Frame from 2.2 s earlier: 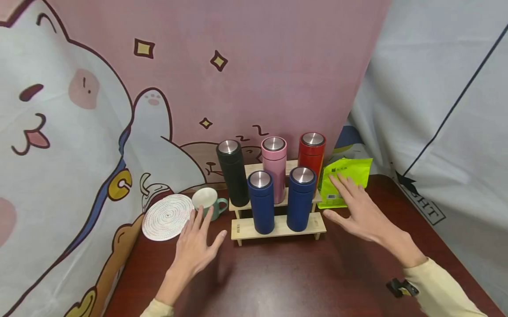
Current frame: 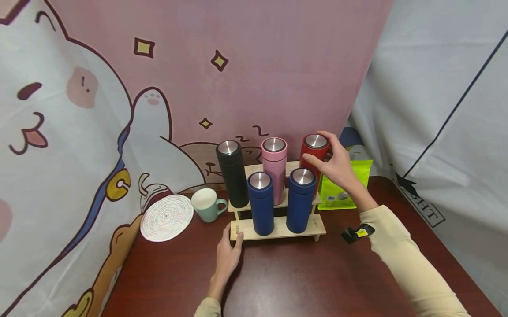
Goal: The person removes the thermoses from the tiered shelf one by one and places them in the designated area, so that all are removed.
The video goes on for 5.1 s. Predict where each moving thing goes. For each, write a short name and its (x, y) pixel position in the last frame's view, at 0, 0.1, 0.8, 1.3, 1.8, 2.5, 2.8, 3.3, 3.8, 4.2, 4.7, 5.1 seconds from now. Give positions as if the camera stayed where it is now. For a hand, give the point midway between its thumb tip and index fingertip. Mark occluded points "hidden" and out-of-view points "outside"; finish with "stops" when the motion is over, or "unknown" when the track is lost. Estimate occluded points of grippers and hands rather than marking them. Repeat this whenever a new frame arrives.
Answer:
red thermos: (313, 162) (315, 164) (350, 163) (375, 165) (402, 177) (415, 199) (415, 206) stops
right hand: (317, 145) (320, 145) (366, 135) (394, 136) (421, 148) (433, 173) (433, 180) (433, 186) (437, 176) (423, 154) (381, 139) (346, 136)

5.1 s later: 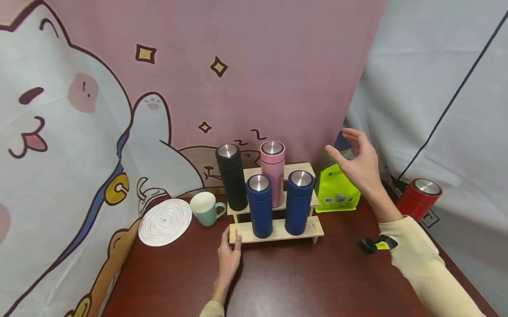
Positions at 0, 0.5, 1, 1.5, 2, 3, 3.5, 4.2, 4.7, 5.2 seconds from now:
pink thermos: (273, 171) (273, 171) (273, 171) (273, 173) (279, 173) (321, 166) (345, 173) (372, 186) (373, 199) (375, 206)
right hand: (342, 138) (304, 143) (282, 150) (276, 154) (284, 152) (330, 144) (361, 149) (388, 163) (391, 180) (392, 189)

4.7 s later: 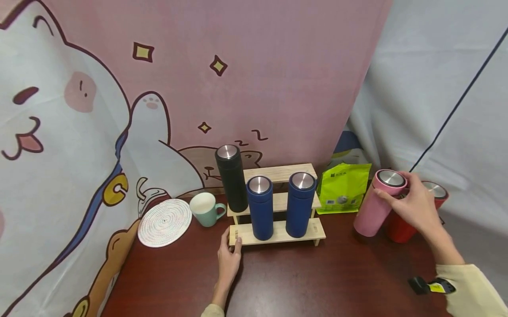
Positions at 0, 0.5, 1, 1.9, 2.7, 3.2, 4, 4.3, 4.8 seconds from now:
pink thermos: (378, 203) (379, 211) (383, 211) (388, 215) stops
right hand: (396, 183) (396, 192) (400, 193) (377, 152) (314, 126) (276, 129) (235, 143) (231, 150) (233, 154)

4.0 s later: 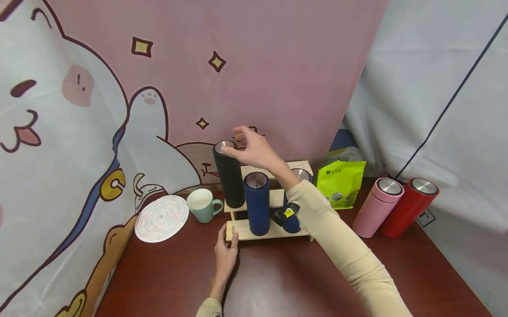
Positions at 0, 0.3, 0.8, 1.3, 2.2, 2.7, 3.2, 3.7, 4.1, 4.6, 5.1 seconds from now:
black thermos: (229, 175) (229, 175) (232, 175) (238, 170) (275, 164) (296, 158) (318, 163) (335, 173) (341, 185) (341, 201) (341, 207)
right hand: (233, 140) (228, 146) (230, 150) (241, 142) (282, 136) (306, 135) (329, 135) (348, 144) (354, 160) (353, 178) (353, 187)

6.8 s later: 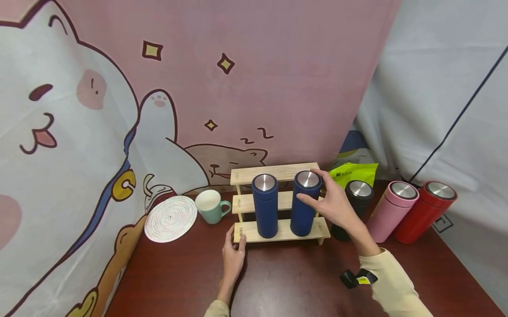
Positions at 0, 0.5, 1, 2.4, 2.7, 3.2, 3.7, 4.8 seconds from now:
blue thermos: (304, 204) (309, 208) (329, 217) (386, 236) (402, 239) (422, 242) (433, 242) (443, 245)
right hand: (312, 183) (318, 188) (339, 195) (404, 214) (422, 218) (445, 221) (463, 221) (476, 222)

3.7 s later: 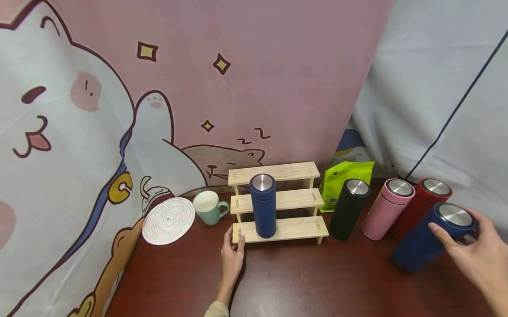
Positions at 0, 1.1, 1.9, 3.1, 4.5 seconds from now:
right hand: (459, 217) (471, 218) (430, 182) (338, 160) (268, 183)

